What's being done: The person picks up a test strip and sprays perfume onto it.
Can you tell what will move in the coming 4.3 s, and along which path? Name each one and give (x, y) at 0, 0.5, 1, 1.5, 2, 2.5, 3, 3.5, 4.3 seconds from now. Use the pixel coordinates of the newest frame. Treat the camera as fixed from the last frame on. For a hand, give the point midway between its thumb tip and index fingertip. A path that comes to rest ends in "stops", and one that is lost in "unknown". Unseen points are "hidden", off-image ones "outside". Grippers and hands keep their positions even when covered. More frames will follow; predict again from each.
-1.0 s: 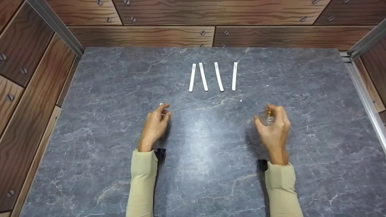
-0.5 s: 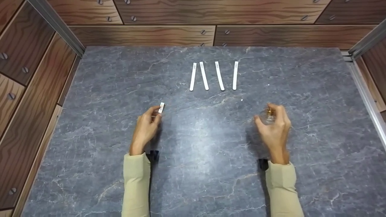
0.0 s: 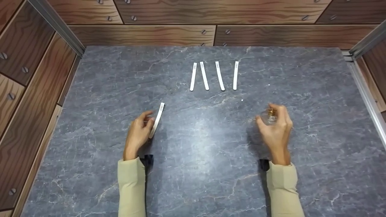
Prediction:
white paper test strip: (158, 120) (158, 120) (158, 120) (158, 119) (159, 117) (161, 114) (168, 111) (178, 109) (204, 108)
left hand: (160, 118) (156, 122) (156, 125) (160, 129) (160, 129) (160, 126) (167, 125) (181, 124) (204, 123)

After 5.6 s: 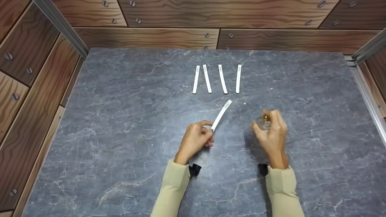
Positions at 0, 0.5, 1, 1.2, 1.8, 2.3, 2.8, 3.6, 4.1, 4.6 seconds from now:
white paper test strip: (220, 116) (220, 116) (220, 116) (220, 116) (220, 116) (220, 115) (219, 116) (207, 105) (186, 87) (183, 79)
glass perfume bottle with gold nozzle: (265, 124) (267, 123) (269, 123) (268, 123) (268, 123) (269, 123) (268, 123) (272, 123) stops
left hand: (218, 130) (218, 130) (218, 130) (218, 130) (218, 130) (218, 130) (218, 129) (207, 119) (189, 102) (186, 93)
right hand: (262, 120) (263, 120) (264, 118) (264, 119) (264, 120) (265, 119) (264, 119) (266, 119) (269, 117) (273, 119)

